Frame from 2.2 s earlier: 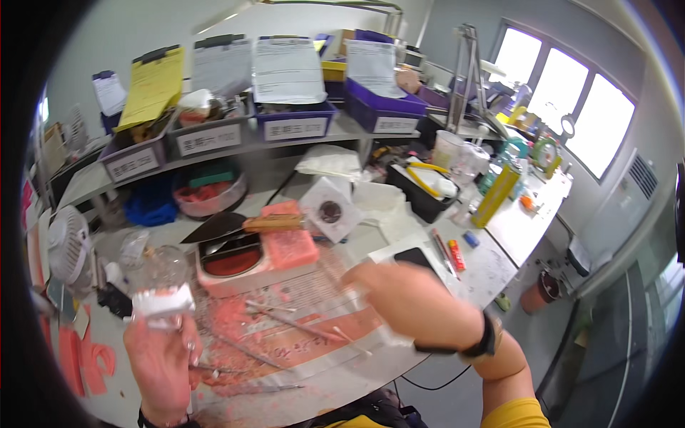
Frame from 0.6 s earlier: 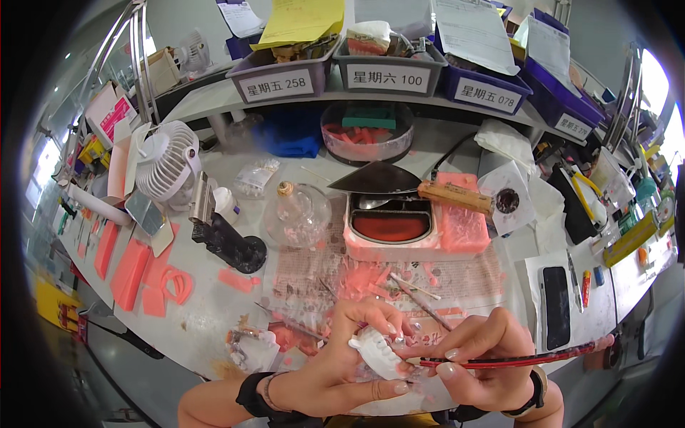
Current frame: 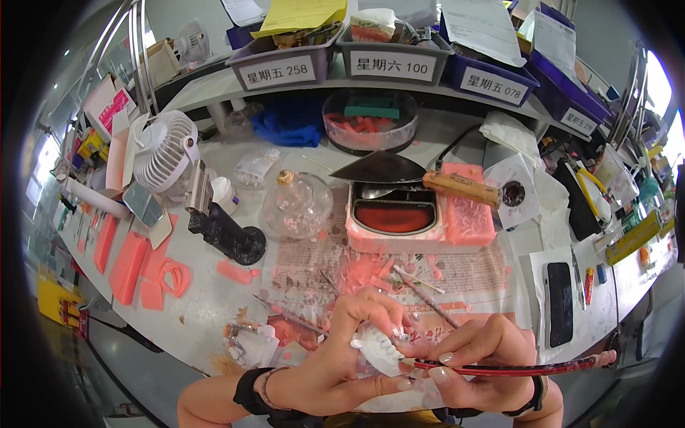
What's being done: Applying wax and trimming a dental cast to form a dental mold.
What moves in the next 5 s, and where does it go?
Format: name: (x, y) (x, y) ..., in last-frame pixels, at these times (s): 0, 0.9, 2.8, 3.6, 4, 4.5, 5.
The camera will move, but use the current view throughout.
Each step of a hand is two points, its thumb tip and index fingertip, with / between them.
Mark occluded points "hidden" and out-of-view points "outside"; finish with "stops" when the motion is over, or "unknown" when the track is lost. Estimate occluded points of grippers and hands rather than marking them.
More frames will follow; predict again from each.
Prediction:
right hand: (423, 378)/(458, 361) (422, 376)/(458, 361) (432, 380)/(463, 369) (428, 380)/(460, 367) (432, 381)/(464, 371) (430, 389)/(459, 378) (430, 385)/(458, 373)

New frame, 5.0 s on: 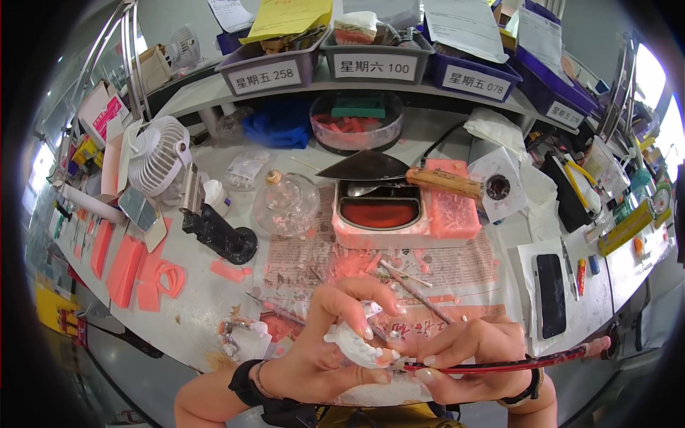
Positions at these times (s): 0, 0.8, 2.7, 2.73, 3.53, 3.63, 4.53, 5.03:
white horseshoe-shaped dental cast: (360, 347) (375, 354) (357, 333) (347, 331) (347, 348) stops
red and black pencil: (507, 366) (479, 352) (459, 311) stops
left hand: (394, 377)/(370, 323) (344, 297)/(394, 394) (350, 356)/(348, 293) (340, 362)/(331, 288) (334, 392)/(357, 355) (337, 406)/(362, 374) outside outside/(419, 427)
right hand: (418, 376)/(444, 363) (420, 352)/(437, 337) (493, 392)/(508, 383) (491, 416)/(504, 405) outside outside outside outside

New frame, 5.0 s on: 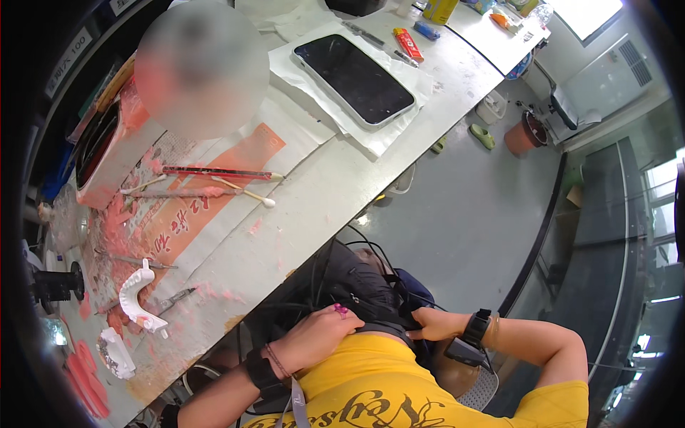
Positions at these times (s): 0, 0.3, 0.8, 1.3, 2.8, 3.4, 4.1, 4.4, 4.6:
left hand: (353, 333)/(361, 324) (350, 338)/(348, 332) (345, 346)/(349, 342) (214, 414)/(217, 413) (329, 426)/(332, 423) (341, 424)/(343, 421) (225, 420)/(228, 417) unknown
right hand: (406, 339)/(414, 329) (415, 348)/(424, 341) (418, 343)/(429, 334) (426, 341)/(424, 342) (450, 333)/(448, 330) (435, 323)/(432, 318) (275, 422)/(250, 363) unknown

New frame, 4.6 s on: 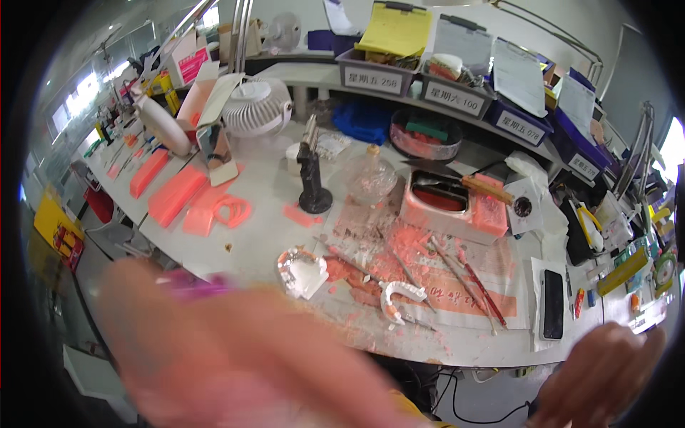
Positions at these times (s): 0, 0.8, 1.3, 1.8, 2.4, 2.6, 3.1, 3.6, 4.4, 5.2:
white horseshoe-shaped dental cast: (396, 296) (396, 296) (385, 312) (388, 222) (405, 225) (400, 221) (391, 221) (391, 225) (391, 226) (393, 214)
metal wax spatula: (405, 267) (409, 274) (562, 220) (542, 208) (533, 211) (539, 211) (485, 212) (484, 213) (461, 220) (470, 227)
left hand: outside outside (385, 331)/(398, 285) (417, 257)/(410, 208) (387, 227)/(396, 214) (387, 230)/(391, 223) (390, 248)/(382, 210) (381, 249)/(382, 212) (379, 254)/(382, 214) (386, 243)/(384, 200)
right hand: outside/(555, 427) (430, 297)/(437, 287) (575, 225)/(573, 227) (535, 194)/(534, 199) (524, 220)/(524, 211) (534, 209)/(528, 210) (495, 218)/(486, 219) (498, 217)/(487, 220) (488, 225)/(472, 237) (486, 246)/(477, 253)

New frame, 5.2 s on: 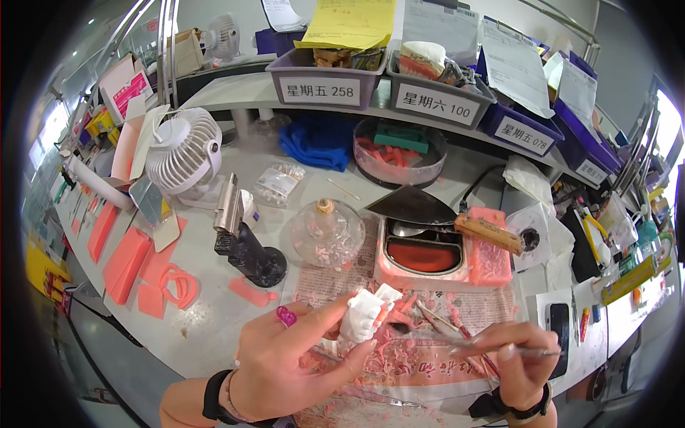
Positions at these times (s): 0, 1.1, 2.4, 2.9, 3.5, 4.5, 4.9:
white horseshoe-shaped dental cast: (367, 312) (358, 325) (111, 198) (219, 233) (231, 249) (219, 252) (225, 257)
metal wax spatula: (479, 345) (478, 279) hidden outside stops
black butane torch: (246, 248) (246, 248) (246, 248) (383, 276) (329, 350) (366, 306) (341, 366)
left hand: (361, 347)/(352, 295) (360, 364)/(354, 290) (84, 231)/(108, 174) (211, 257)/(194, 234) (219, 269)/(196, 237) (212, 257)/(192, 234) (211, 262)/(192, 246)
right hand: (498, 348)/(483, 341) (502, 274)/(482, 277) (248, 294)/(255, 230) (411, 176)/(358, 236) (315, 316)/(299, 330) (375, 237)/(337, 282) (332, 329)/(316, 351)

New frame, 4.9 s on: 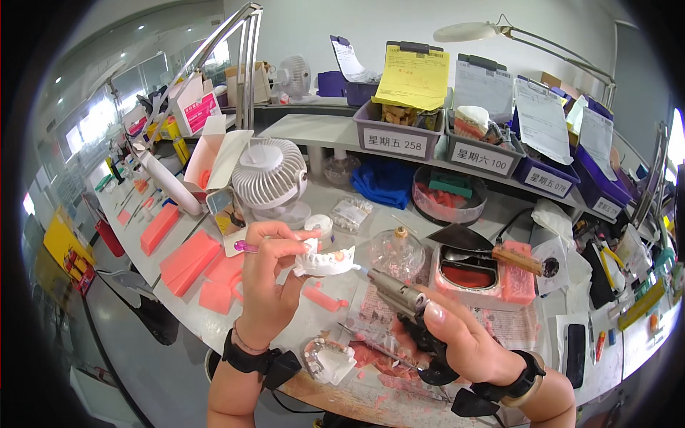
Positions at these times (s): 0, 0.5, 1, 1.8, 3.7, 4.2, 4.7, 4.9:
white horseshoe-shaped dental cast: (325, 260) (321, 270) (335, 266) (338, 269) (388, 379) (399, 391) stops
black butane torch: (424, 327) (437, 288) (423, 322) (425, 315) (330, 269) stops
small pink wax strip: (324, 299) (324, 299) (324, 299) (324, 299) (324, 299) (324, 299) (318, 317) outside
left hand: (309, 263)/(302, 247) (309, 268)/(300, 260) (316, 289)/(314, 297) (321, 294)/(317, 303) (366, 404)/(391, 390) (314, 325)/(322, 308) (295, 325)/(294, 320) (354, 418)/(356, 417)
right hand: (423, 299)/(399, 326) (448, 232)/(415, 267) (432, 292)/(407, 312) (435, 282)/(402, 305) (448, 312)/(446, 300) (449, 360)/(449, 355) (470, 363)/(472, 357) (496, 360)/(500, 357)

